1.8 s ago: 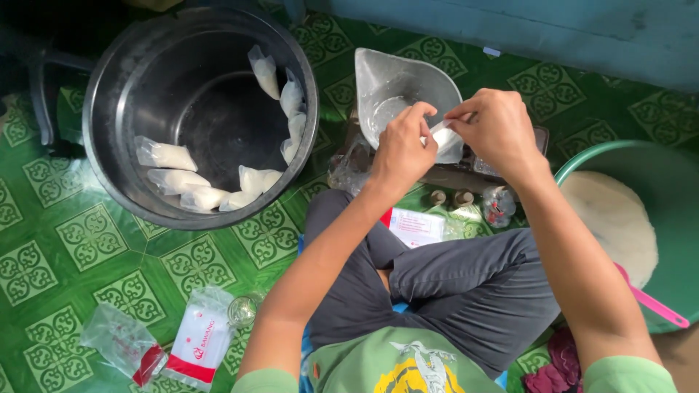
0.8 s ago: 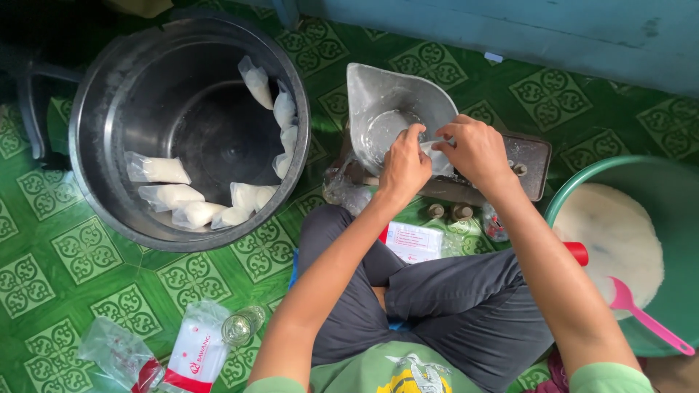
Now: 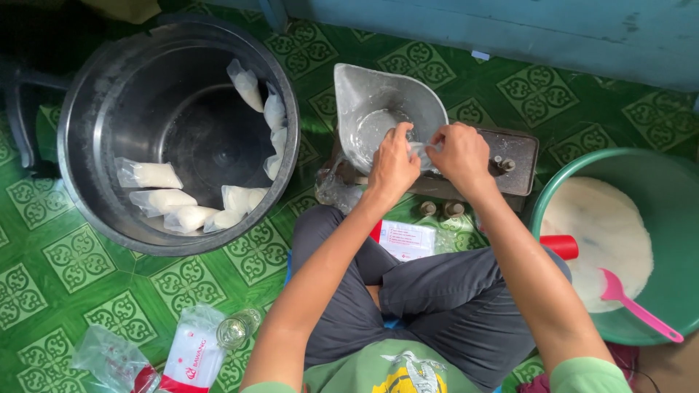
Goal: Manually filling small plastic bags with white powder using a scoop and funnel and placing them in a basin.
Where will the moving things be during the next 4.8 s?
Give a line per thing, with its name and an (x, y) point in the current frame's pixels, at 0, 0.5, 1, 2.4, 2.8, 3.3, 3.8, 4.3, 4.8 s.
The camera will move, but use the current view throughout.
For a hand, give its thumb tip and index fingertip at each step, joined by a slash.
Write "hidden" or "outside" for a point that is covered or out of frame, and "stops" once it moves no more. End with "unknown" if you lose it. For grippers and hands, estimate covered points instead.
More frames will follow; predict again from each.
small clear plastic bag of white powder: (423, 154) (419, 155) (405, 152) stops
red plastic cup: (558, 247) (558, 247) (558, 247) (623, 256) (657, 223) (579, 142) (453, 129) (437, 126) (438, 125)
left hand: (411, 155)/(410, 127) (405, 152)/(389, 125) (407, 248)/(400, 232) (421, 282)/(430, 263) (419, 282)/(428, 260) (417, 286)/(422, 262) (408, 293)/(410, 268) stops
right hand: (433, 151)/(438, 147) (464, 161)/(462, 139) (590, 221)/(597, 212) (621, 263)/(635, 248) (657, 233)/(676, 213) (574, 160)/(601, 121) (448, 159)/(465, 114) (430, 162)/(440, 115) (432, 158)/(449, 113)

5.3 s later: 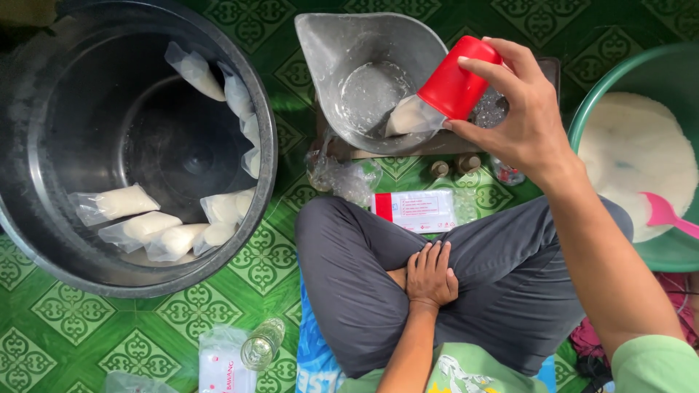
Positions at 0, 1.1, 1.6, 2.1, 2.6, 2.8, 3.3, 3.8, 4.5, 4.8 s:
red plastic cup: (460, 79) (457, 78) (464, 76) (458, 80) (458, 77) (460, 77) (527, 85) (632, 141) (581, 165) (587, 168)
right hand: (455, 126)/(461, 64) (450, 127)/(461, 64) (454, 121)/(478, 53) (451, 129)/(462, 68) (450, 125)/(460, 66) (452, 123)/(470, 58) (551, 110)/(576, 49) (658, 150)/(688, 126) (586, 168)/(615, 152) (648, 151)/(644, 160)

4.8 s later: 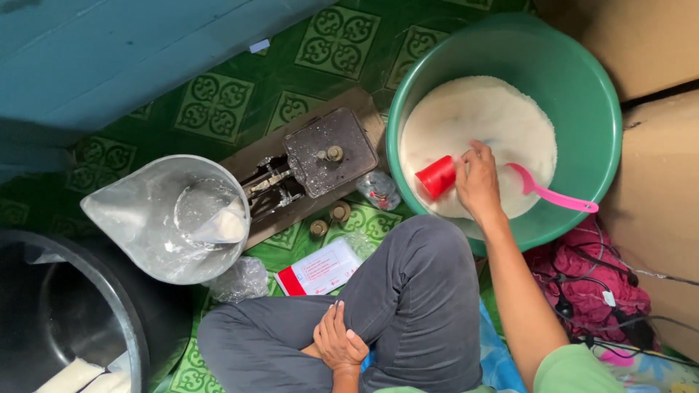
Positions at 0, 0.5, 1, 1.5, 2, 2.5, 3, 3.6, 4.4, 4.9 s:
small clear plastic bag of white powder: (224, 225) (224, 225) (224, 228) (198, 249) outside (252, 381) (278, 344) (277, 366) (280, 358) (264, 375)
left hand: (352, 327)/(340, 303) (354, 326)/(340, 302) (350, 334)/(334, 308) (346, 340)/(330, 315) (313, 358)/(292, 342) outside/(228, 392) (205, 373)/(239, 377) outside (202, 388)/(242, 379) outside/(236, 373)
right hand: (457, 160)/(462, 166) (328, 196)/(324, 162) (202, 231)/(193, 219) (154, 275)/(138, 269) outside outside outside outside outside outside

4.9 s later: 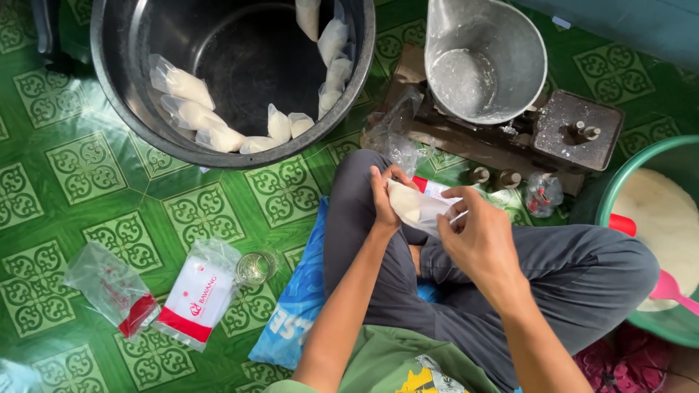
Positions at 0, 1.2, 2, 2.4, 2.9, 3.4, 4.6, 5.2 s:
small clear plastic bag of white powder: (415, 206) (537, 82) (520, 80) (523, 88) (514, 91) (524, 88) (505, 81) (505, 81)
red plastic cup: (623, 225) (623, 225) (623, 225) (623, 225) (623, 225) (623, 225) (609, 219) (604, 226)
left hand: (369, 170)/(406, 183) (540, 55)/(548, 41) (525, 60)/(530, 55) (527, 62)/(530, 55) (524, 65)/(528, 57) (528, 70)/(528, 60) (500, 293)/(493, 237) (496, 295)/(488, 239)
right hand: (442, 221)/(443, 197) (569, 39)/(578, 38) (548, 52)/(559, 45) (551, 66)/(566, 38) (542, 81)/(544, 76) (566, 66)/(563, 60) (692, 196)/(685, 196) (653, 215)/(674, 214)

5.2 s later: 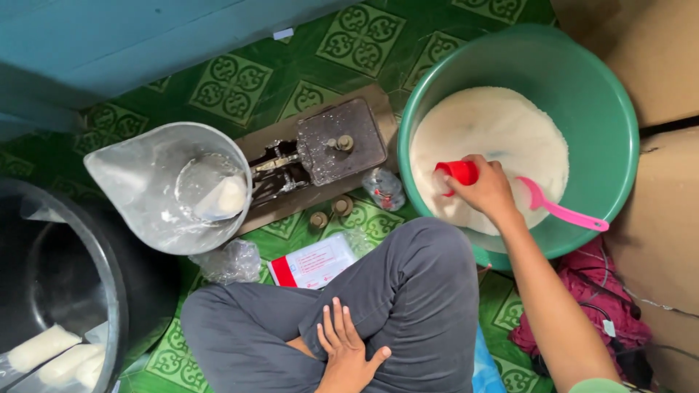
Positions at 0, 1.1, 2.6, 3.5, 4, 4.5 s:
red plastic cup: (457, 175) (472, 162) (133, 240) (130, 236) (130, 236) (157, 224)
left hand: (390, 347)/(344, 311) (384, 345)/(340, 310) (360, 364)/(341, 316) stops
right hand: (448, 182)/(468, 160) (485, 177)/(497, 143) (204, 247)/(172, 210) (198, 245)/(166, 209) (200, 244)/(161, 213) (210, 234)/(194, 188)

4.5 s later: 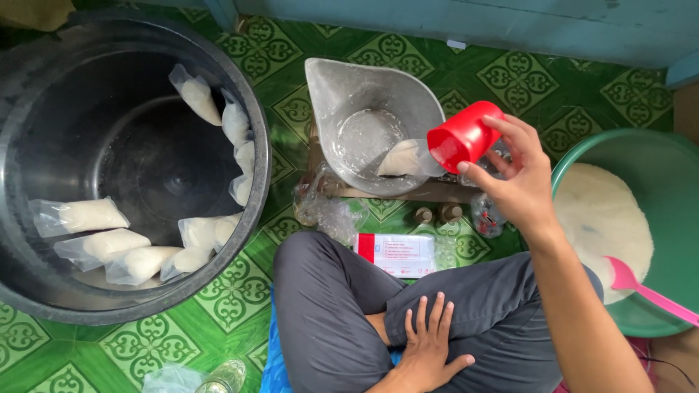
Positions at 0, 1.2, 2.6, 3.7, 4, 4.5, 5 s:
small clear plastic bag of white powder: (405, 159) (405, 159) (405, 159) (406, 153) (417, 268) (413, 343) (411, 351)
red plastic cup: (465, 136) (642, 240) (619, 220) hidden hidden hidden hidden
left hand: (470, 357)/(447, 307) (468, 354)/(447, 303) (467, 355)/(436, 304) (455, 351)/(437, 297) (421, 328)/(347, 314) outside/(418, 388) outside/(411, 387)
right hand: (465, 170)/(486, 123) (607, 256)/(635, 235) (493, 188)/(504, 161) (418, 143)/(407, 135) (442, 283)/(425, 264) outside/(437, 362) outside

